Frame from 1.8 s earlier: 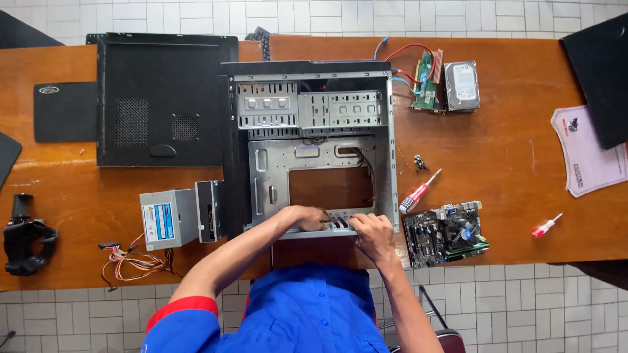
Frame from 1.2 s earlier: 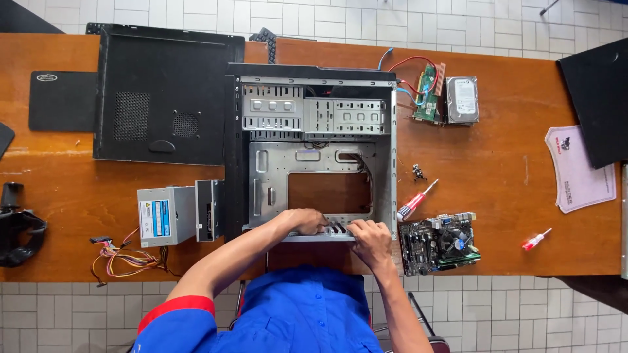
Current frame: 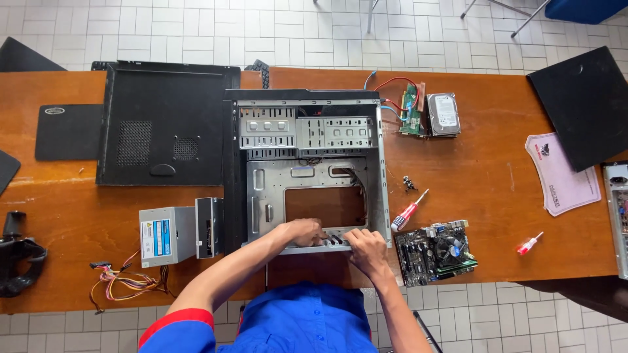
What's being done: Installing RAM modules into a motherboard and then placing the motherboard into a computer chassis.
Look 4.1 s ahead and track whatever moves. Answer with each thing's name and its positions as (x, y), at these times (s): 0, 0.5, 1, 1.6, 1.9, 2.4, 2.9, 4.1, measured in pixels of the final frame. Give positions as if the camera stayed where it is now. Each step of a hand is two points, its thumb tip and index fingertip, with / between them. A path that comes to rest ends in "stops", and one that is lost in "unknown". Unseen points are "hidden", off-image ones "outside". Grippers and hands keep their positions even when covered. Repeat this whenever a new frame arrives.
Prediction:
left hand: (323, 244)/(324, 242) (322, 244)/(323, 237) (303, 240)/(298, 239) (309, 239)/(295, 241) (300, 271)/(301, 241) (297, 261)/(303, 235) (301, 264)/(298, 235) (304, 265)/(297, 237)
right hand: (355, 250)/(348, 240) (348, 247)/(348, 241) (342, 247)/(347, 239) (339, 249)/(346, 238) (338, 247)/(344, 237) (343, 250)/(337, 232) (314, 266)/(313, 250) (314, 269)/(314, 241)

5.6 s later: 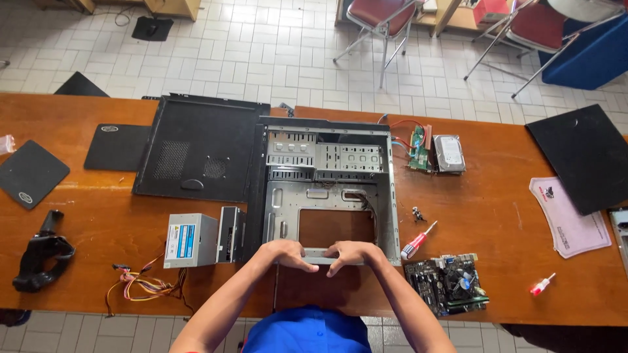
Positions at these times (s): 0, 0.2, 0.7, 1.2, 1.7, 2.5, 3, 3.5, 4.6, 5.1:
left hand: (318, 271)/(301, 261) (318, 274)/(299, 266) (315, 276)/(296, 269) (315, 274)/(307, 255) (316, 274)/(308, 257) (316, 244)/(310, 244) (295, 261)/(293, 265) (293, 254)/(291, 258) (307, 253)/(303, 260) (317, 246)/(315, 238)
right hand: (326, 277)/(324, 258) (328, 279)/(322, 261) (319, 272)/(320, 256) (319, 274)/(311, 250) (318, 274)/(309, 249) (319, 249)/(315, 236) (332, 239)/(323, 245) (335, 246)/(328, 256) (328, 242)/(322, 247) (316, 243)/(321, 252)

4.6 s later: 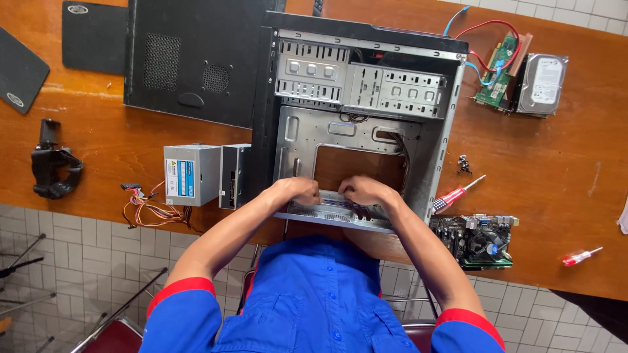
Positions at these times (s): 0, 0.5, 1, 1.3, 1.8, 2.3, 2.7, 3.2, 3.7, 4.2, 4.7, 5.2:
left hand: (319, 200)/(315, 204) (329, 212)/(329, 196) (320, 226)/(313, 204) (320, 226)/(314, 203) (322, 227)/(315, 207) (323, 232)/(311, 211) (323, 233)/(313, 208) (322, 232)/(312, 207) (322, 231)/(305, 215) stops
right hand: (344, 193)/(337, 195) (330, 197)/(335, 204) (307, 184)/(321, 200) (311, 189)/(324, 198) (316, 202)/(322, 207) (312, 204)/(321, 209) (303, 196)/(315, 205) (307, 197)/(320, 203) (308, 202)/(320, 205) (309, 203)/(317, 207) (308, 202)/(319, 204) (311, 202)/(313, 207)

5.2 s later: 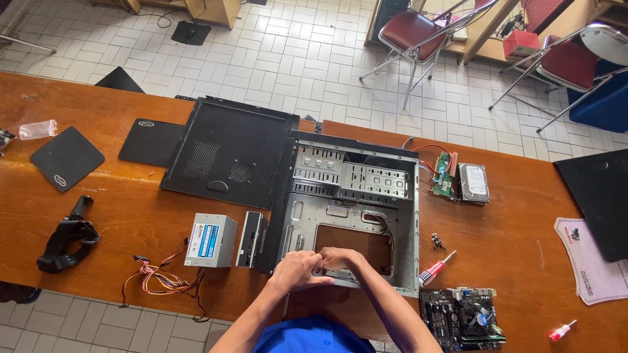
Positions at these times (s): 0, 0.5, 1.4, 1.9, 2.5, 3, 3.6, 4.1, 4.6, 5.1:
left hand: (332, 281)/(315, 268) (333, 282)/(316, 268) (333, 282)/(317, 268) (332, 281)/(317, 268) (332, 282)/(318, 269) (321, 289)/(320, 273) stops
right hand: (318, 265)/(319, 272) (315, 266)/(326, 268) (317, 265)/(326, 269) (317, 265)/(325, 270) (321, 265)/(330, 272) (325, 256)/(319, 266) (335, 294)/(327, 276) (334, 294)/(325, 275) (331, 293)/(325, 273) (329, 293)/(326, 271)

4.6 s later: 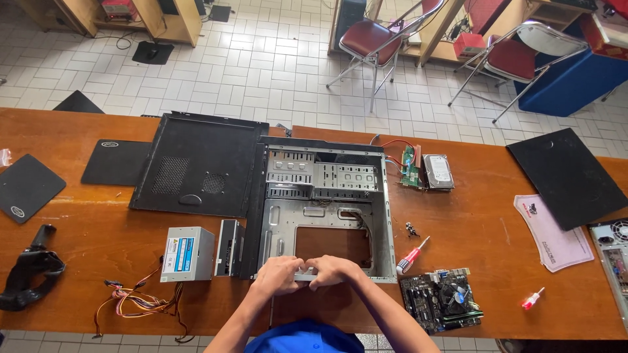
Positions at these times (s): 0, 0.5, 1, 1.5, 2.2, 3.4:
left hand: (306, 284)/(302, 271) (306, 284)/(302, 269) (306, 285)/(302, 268) (295, 285)/(298, 278) (292, 281)/(297, 281) (299, 284)/(307, 274)

